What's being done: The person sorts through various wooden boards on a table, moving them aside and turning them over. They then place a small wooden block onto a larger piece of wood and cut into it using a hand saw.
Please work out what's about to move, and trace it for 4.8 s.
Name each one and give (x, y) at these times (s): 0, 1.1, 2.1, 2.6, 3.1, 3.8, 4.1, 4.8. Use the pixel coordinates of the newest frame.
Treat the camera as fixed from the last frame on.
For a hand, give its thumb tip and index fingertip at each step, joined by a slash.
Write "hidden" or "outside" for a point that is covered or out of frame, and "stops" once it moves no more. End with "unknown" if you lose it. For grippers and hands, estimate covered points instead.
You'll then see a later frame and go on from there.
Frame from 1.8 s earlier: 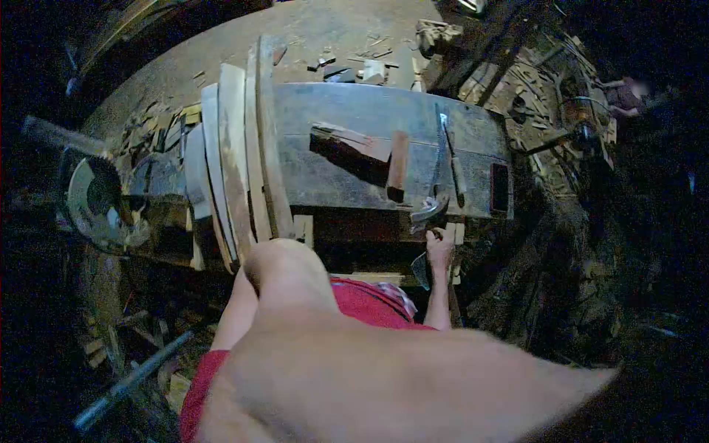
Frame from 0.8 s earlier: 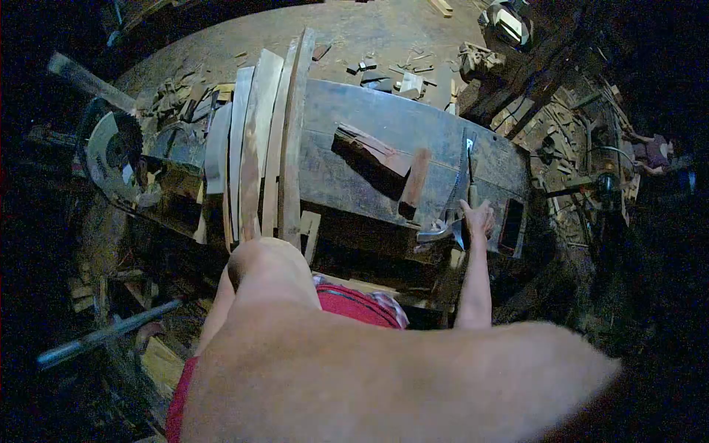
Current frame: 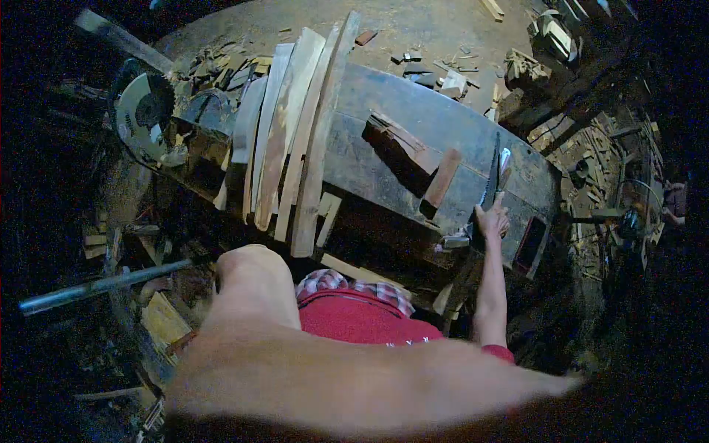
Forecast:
large reddish wood piece: (401, 142) (401, 142) (407, 145) (406, 152) (402, 159) stops
small rectangular wooden block: (442, 181) (442, 181) (442, 181) (442, 181) (450, 171) stops
pruning saw with curved handle: (490, 190) (496, 197) (505, 191) (505, 191) (505, 191) (505, 191) (505, 191) (507, 183)
thin file with wooden handle: (498, 196) (512, 203) stops
dark square sandpaper sheet: hidden (440, 249) (443, 246) (474, 205) (474, 215) (474, 215) (484, 205) (471, 214)
left hand: (209, 185)/(232, 171) (386, 216)/(392, 211) (393, 132)/(412, 122) (388, 147)/(400, 141) (393, 161)/(408, 145) stops
right hand: (478, 208)/(505, 192) (456, 227)/(451, 236) (466, 220)/(465, 227) (471, 183)/(484, 184) (441, 186)/(451, 189) (443, 181)/(460, 181) (476, 185)/(485, 186) (497, 205)/(503, 207)

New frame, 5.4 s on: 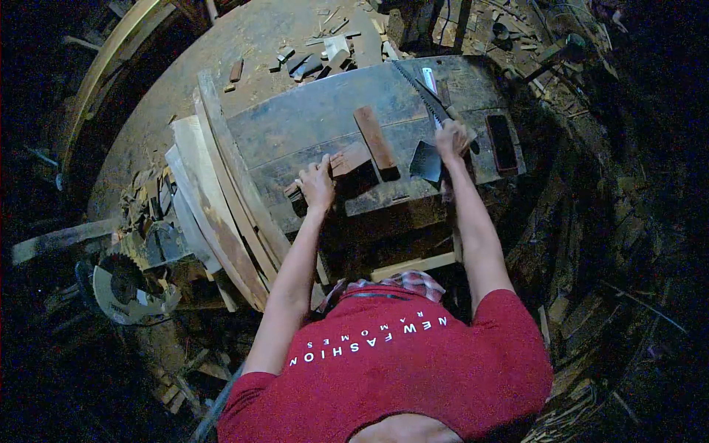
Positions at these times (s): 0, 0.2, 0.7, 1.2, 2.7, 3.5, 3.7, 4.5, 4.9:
hand saw with straight wooden handle: hidden hidden hidden hidden (394, 162) (351, 182) (349, 176) (352, 175) (345, 165)
pruning saw with curved handle: (436, 109) (439, 113) (439, 113) (441, 116) (428, 125) stops
thin file with wooden handle: (455, 117) (456, 116) (474, 120) (472, 126) stops
right hand: (442, 130)/(446, 126) (460, 121)/(465, 116) (471, 130)/(481, 126) (453, 151)/(465, 145) (398, 191)/(394, 186) (369, 216)/(364, 192) (367, 209)/(359, 184) (370, 210)/(362, 185) (364, 198)/(356, 173)

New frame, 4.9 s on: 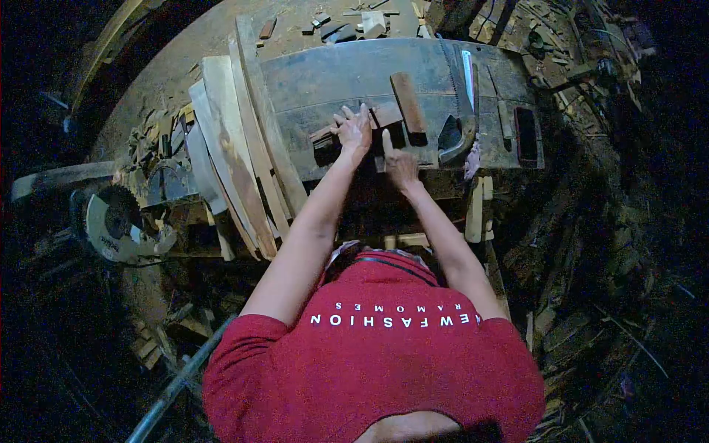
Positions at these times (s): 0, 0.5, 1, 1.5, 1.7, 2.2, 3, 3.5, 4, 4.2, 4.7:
hand saw with straight wooden handle: (379, 121) (378, 123) (379, 126) (378, 121) (382, 130) (380, 127) (382, 131) (383, 134) (387, 133) (374, 110) (376, 114)
right hand: (391, 157)/(389, 130) (390, 161)/(388, 131) (393, 162)/(389, 135) (390, 155)/(389, 130) (395, 165)/(395, 140) (395, 163)/(391, 135) (398, 170)/(395, 141) (400, 174)/(397, 146) (403, 170)/(398, 142) (390, 142)/(385, 117) (390, 147)/(385, 120)

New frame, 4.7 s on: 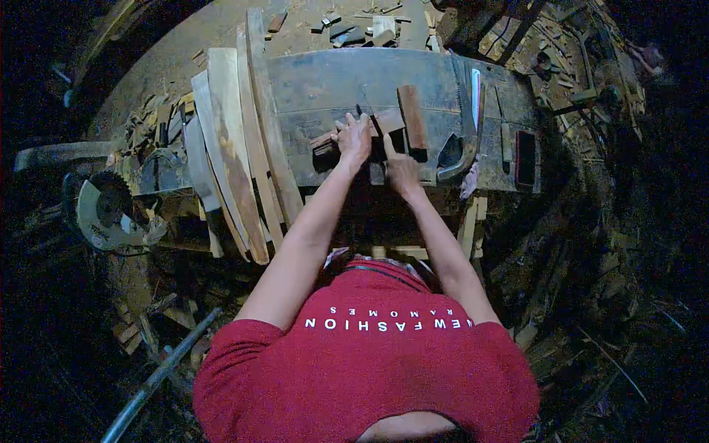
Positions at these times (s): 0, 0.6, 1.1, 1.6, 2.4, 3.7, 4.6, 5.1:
hand saw with straight wooden handle: (380, 126) (379, 123) (384, 138) (389, 150) (382, 133) (380, 127) (378, 121) (374, 111)
right hand: (391, 161)/(389, 133) (389, 158)/(386, 131) (397, 174)/(394, 149) (402, 187)/(399, 161) (397, 172)/(392, 143) (393, 162)/(390, 135) (390, 157)/(385, 130) (382, 146)/(382, 139)

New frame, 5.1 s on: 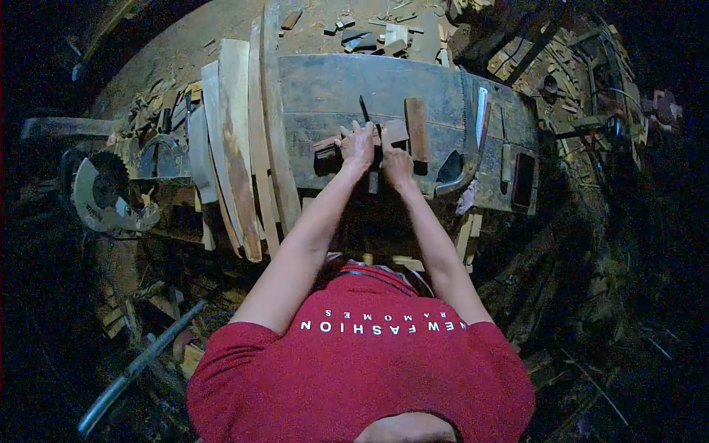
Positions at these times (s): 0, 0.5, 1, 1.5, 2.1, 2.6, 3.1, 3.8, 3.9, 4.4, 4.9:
hand saw with straight wooden handle: (380, 121) (384, 141) (393, 164) (387, 147) (382, 133) (376, 112) (382, 131) (381, 123) (378, 116) (381, 125) (390, 156)
right hand: (384, 156)/(385, 149) (395, 178)/(395, 152) (406, 206)/(403, 176) (396, 186)/(396, 159) (392, 172)/(393, 143) (383, 149)/(383, 123) (396, 172)/(393, 146) (387, 155)/(386, 129) (384, 149)/(384, 126) (389, 158)/(389, 133) (400, 198)/(400, 166)

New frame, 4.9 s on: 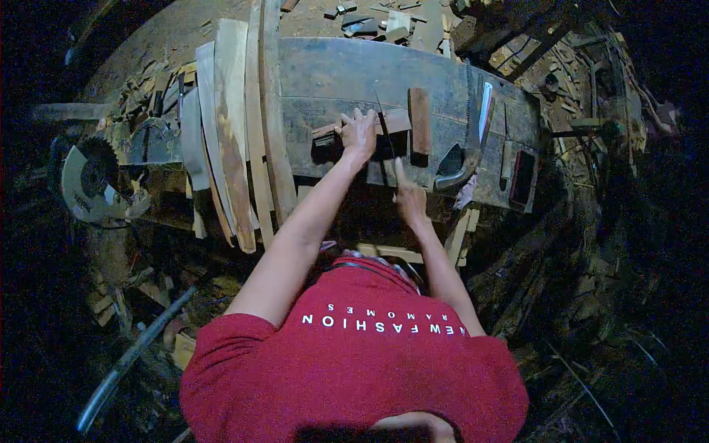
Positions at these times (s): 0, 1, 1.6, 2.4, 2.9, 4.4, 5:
hand saw with straight wooden handle: (392, 147) (384, 116) (385, 120) (394, 150) (391, 143) (384, 109) (384, 107)
right hand: (400, 190)/(402, 157) (392, 154)/(394, 125) (391, 158)/(394, 128) (401, 188)/(402, 159) (397, 181)/(399, 154) (386, 144)/(390, 117) (389, 145)/(389, 121)

